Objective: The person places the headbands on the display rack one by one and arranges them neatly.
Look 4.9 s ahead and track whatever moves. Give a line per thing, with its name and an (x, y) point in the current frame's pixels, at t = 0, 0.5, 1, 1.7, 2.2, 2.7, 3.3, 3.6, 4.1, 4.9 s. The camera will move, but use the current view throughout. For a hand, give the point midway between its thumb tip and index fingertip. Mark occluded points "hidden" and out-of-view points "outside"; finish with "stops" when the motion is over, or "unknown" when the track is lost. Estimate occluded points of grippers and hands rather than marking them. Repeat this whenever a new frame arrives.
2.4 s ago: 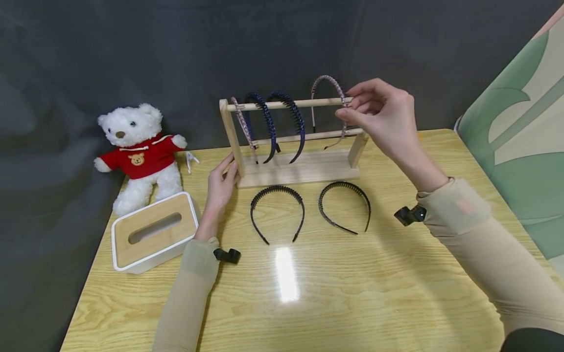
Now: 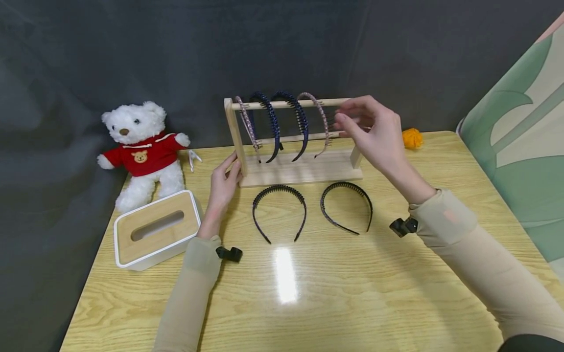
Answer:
right hand: (344, 113) (354, 133) (356, 161) (362, 182) (360, 189) (358, 188) (360, 189) (360, 190) (361, 189) (369, 183)

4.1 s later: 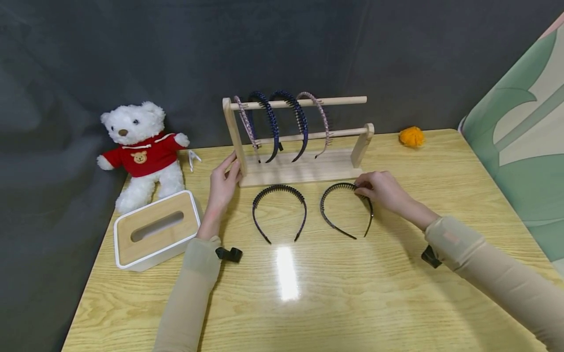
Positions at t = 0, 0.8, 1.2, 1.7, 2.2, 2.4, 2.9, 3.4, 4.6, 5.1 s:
sparkly blue headband: (345, 185) (349, 177) (354, 174) (362, 167) (370, 159) (373, 158) (380, 154) (387, 145) (401, 119) (409, 101)
right hand: (361, 189) (369, 183) (375, 181) (385, 177) (396, 171) (399, 170) (407, 168) (416, 166) (424, 150) (431, 138)

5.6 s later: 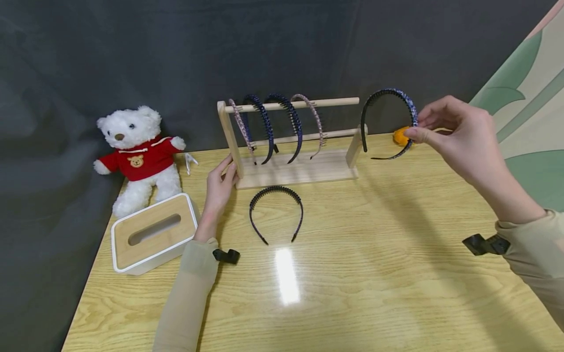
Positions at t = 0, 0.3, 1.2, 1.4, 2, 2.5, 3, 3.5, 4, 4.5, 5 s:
sparkly blue headband: (398, 92) (400, 87) (379, 76) (376, 76) (359, 75) (350, 76) (335, 81) (329, 91) (328, 96) stops
right hand: (419, 129) (418, 125) (395, 114) (391, 113) (375, 112) (362, 111) (348, 115) (343, 121) (342, 125) (345, 125) (350, 118)

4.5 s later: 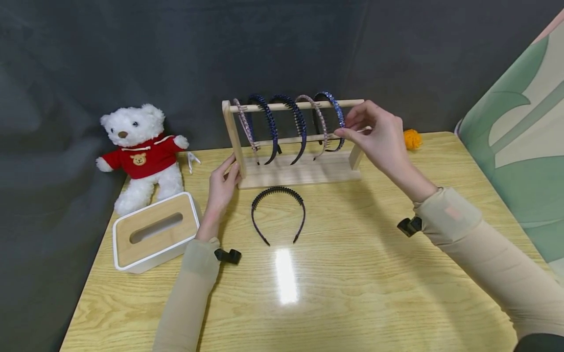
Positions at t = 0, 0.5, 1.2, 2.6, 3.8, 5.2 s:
right hand: (349, 126) (355, 120) (329, 138) (294, 194) (296, 196) (309, 190)

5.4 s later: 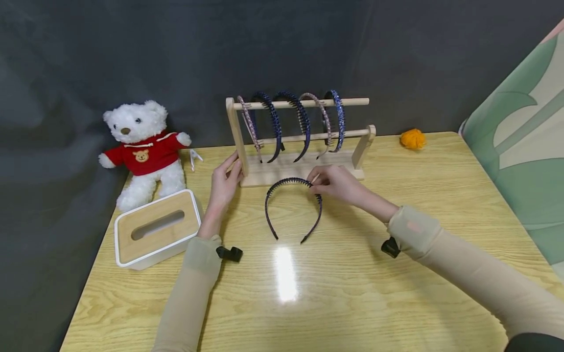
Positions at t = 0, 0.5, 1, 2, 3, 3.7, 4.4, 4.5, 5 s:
dark navy toothed headband: (293, 180) (303, 175) (309, 172) (345, 163) (387, 144) (401, 121) (402, 95) (401, 92) (392, 84)
right hand: (316, 187) (325, 185) (333, 183) (373, 180) (414, 170) (424, 154) (418, 131) (417, 128) (405, 116)

